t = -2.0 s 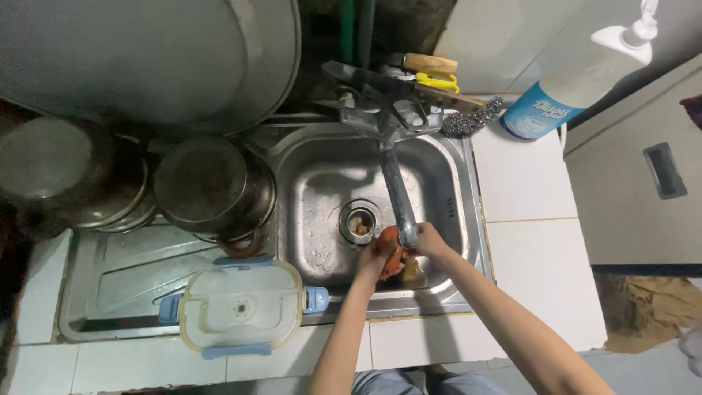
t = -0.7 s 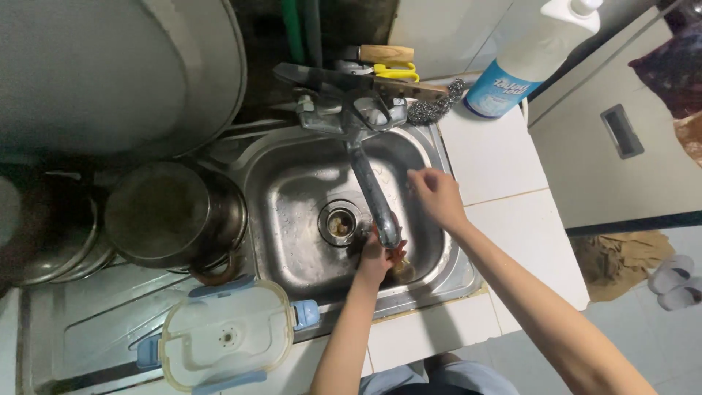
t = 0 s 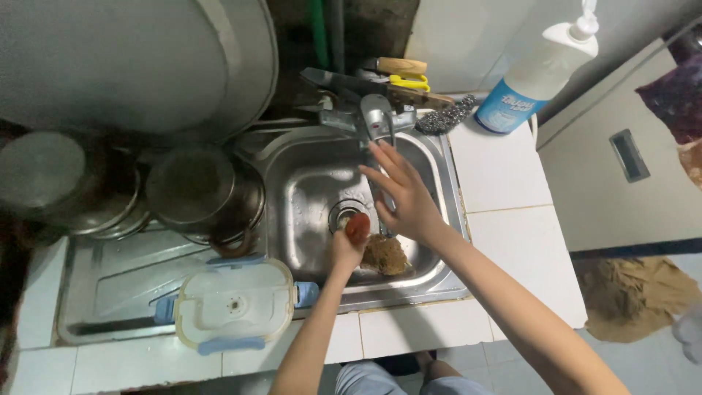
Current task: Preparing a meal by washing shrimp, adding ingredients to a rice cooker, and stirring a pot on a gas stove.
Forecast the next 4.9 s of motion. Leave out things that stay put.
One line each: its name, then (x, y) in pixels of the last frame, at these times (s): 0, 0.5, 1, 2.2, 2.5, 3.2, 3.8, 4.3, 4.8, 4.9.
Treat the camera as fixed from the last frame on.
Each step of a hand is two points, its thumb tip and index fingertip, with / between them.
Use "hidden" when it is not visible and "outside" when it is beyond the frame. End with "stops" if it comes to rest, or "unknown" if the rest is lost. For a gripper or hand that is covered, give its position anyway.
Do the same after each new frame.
orange shrimp: (358, 228) (279, 246) (138, 277) outside outside hidden outside stops
left hand: (369, 243)/(361, 236) (242, 230)/(231, 241) (113, 352)/(118, 333) unknown
right hand: (383, 196)/(363, 169) (297, 234)/(268, 224) (142, 378)/(129, 357) outside unknown

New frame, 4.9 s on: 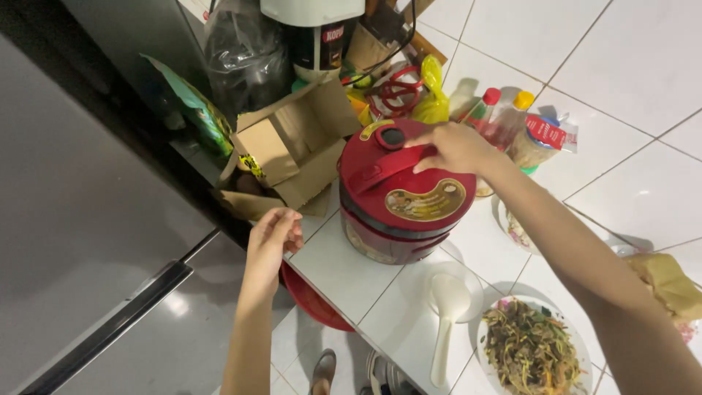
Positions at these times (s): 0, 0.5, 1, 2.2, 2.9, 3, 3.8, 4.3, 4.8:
red rice cooker lid: (406, 176) (398, 172) (401, 170) (413, 171) (476, 156) (479, 160) (430, 180) (423, 179) (421, 204)
left hand: (290, 213)/(298, 219) (305, 198)/(315, 204) (308, 196)/(316, 204) (317, 199)/(323, 205) (380, 210)/(375, 205) (407, 215)/(402, 205) (334, 191)/(325, 187) (324, 195)/(319, 193) (373, 237)/(372, 243)
right hand: (416, 173)/(405, 148) (409, 168)/(401, 144) (413, 168)/(401, 142) (396, 172)/(414, 154) (499, 114)/(488, 134) (500, 120)/(488, 139) (416, 156)/(424, 161) (410, 193)/(412, 163) (423, 226)/(425, 195)

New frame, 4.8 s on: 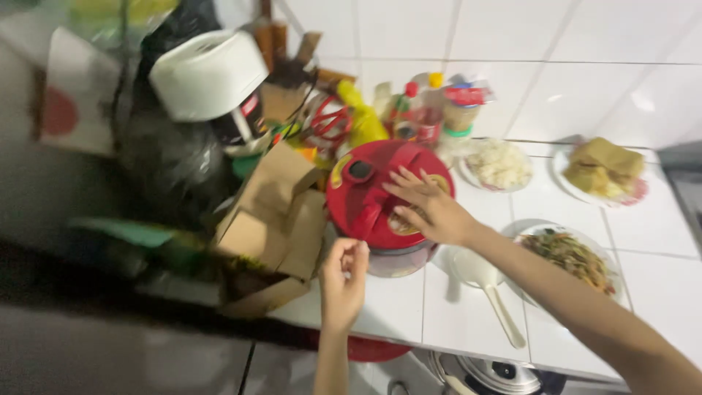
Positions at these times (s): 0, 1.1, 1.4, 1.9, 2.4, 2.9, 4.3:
white floral plate: (565, 266) (565, 266) (565, 266) (565, 266) (565, 266) (565, 266) (613, 128)
stir-fried meat and vegetables: (566, 261) (566, 261) (566, 261) (566, 261) (566, 261) (566, 261) (612, 126)
left hand: (363, 245)/(365, 251) outside outside outside outside (586, 257)/(569, 257) (529, 216)/(504, 204)
right hand: (400, 212)/(387, 185) outside outside outside outside outside (595, 190)/(580, 192)

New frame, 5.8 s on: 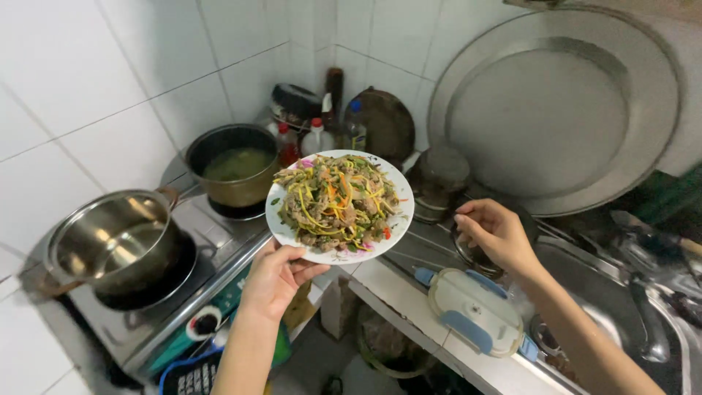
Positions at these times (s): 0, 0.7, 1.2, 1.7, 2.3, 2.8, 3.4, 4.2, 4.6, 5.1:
white floral plate: (340, 207) (286, 143) (309, 113) (342, 128) (383, 174) (357, 179) (265, 232) (128, 234) (133, 210) (161, 182)
stir-fried meat and vegetables: (338, 201) (286, 140) (306, 110) (338, 128) (381, 172) (354, 176) (260, 233) (145, 241) (149, 222) (175, 198)
pair of wooden chopsticks: hidden hidden (380, 2) outside (497, 115) (549, 105) (371, 139) (195, 155) (218, 147) (233, 174)
left hand: (299, 250)/(302, 226) (249, 186)/(256, 171) (261, 157)/(268, 146) (301, 181)/(303, 168) (332, 215)/(335, 196) (314, 229)/(315, 209) (251, 295)/(236, 280) (167, 301)/(158, 291) (166, 280)/(158, 273) (194, 247)/(184, 242)
right hand: (462, 219)/(460, 213) (406, 87)/(408, 85) outside outside (508, 91)/(529, 74) (500, 146)/(483, 145) (344, 141)/(338, 163) (170, 154)/(194, 173) (203, 139)/(212, 154) (226, 165)/(228, 177)

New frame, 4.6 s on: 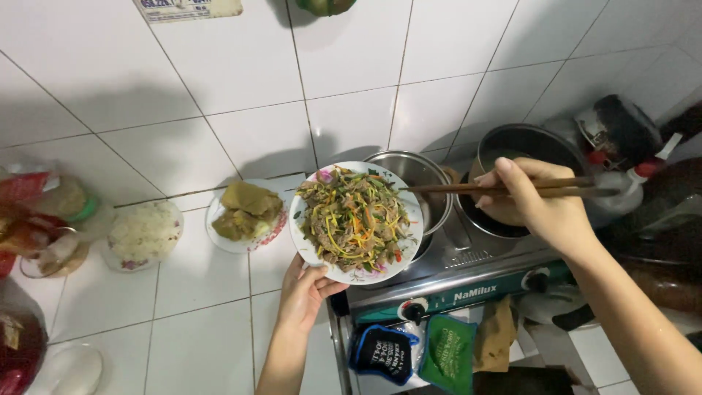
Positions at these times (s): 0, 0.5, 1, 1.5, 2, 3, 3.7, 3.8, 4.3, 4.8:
white floral plate: (356, 223) (386, 201) (384, 202) (380, 202) (380, 203) (378, 206) (358, 210) (364, 206) (379, 201) (385, 193)
stir-fried meat and vegetables: (354, 218) (393, 184) (399, 159) (400, 158) (402, 157) (417, 162) (428, 162) (444, 155) stops
pair of wooden chopsticks: (505, 189) (487, 231) (465, 222) (473, 207) (437, 243) (455, 223) (460, 214) (445, 218) (447, 231) (467, 270)
left hand: (322, 267)/(319, 242) (364, 236)/(357, 216) (366, 231)/(361, 214) (361, 231)/(357, 214) (367, 226)/(360, 208) (368, 225)/(359, 205) (341, 226)/(329, 206) (344, 226)/(333, 205) (358, 221)/(348, 199) (362, 210)/(351, 187)
right hand: (497, 167)/(484, 187) (490, 215)/(475, 224) (464, 205)/(452, 213) (478, 191)/(465, 200) (435, 228)/(424, 234) (452, 208)/(445, 217) (456, 199)/(449, 211) (458, 209)/(446, 221) (448, 221)/(440, 226) (477, 269)/(465, 274)

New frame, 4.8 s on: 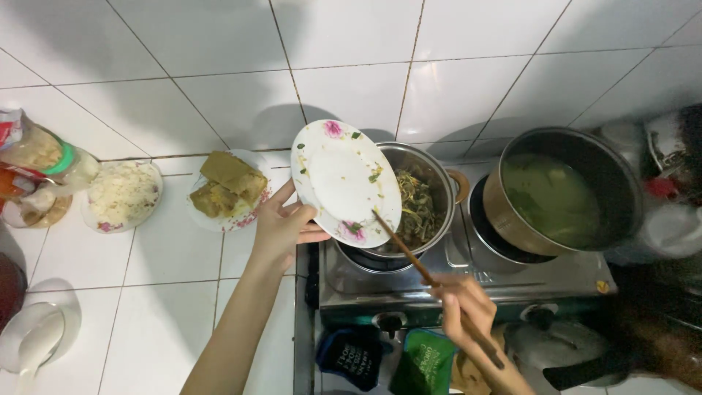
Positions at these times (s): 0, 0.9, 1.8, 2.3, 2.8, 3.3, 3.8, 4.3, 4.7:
white floral plate: (346, 184) (317, 198) (340, 219) (340, 220) (341, 216) (345, 214) (353, 213) (348, 211) (346, 210)
pair of wooden chopsticks: (437, 287) (425, 250) (357, 258) (382, 243) (409, 233) (406, 232) (415, 234) (429, 236) (437, 239)
left hand: (313, 209)/(305, 173) (267, 212)/(272, 186) (292, 234)/(295, 204) (294, 235)/(299, 204) (292, 231)/(298, 200) (297, 229)/(302, 198) (308, 223)/(314, 196) (302, 221)/(304, 193) (299, 221)/(303, 195)
right hand: (447, 290)/(434, 290) (421, 249)/(415, 247) (362, 270)/(362, 267) (381, 251)/(380, 249) (402, 229)/(400, 229) (398, 238)/(399, 235) (404, 235)/(408, 233) (417, 229)/(418, 229) (438, 236)/(435, 236)

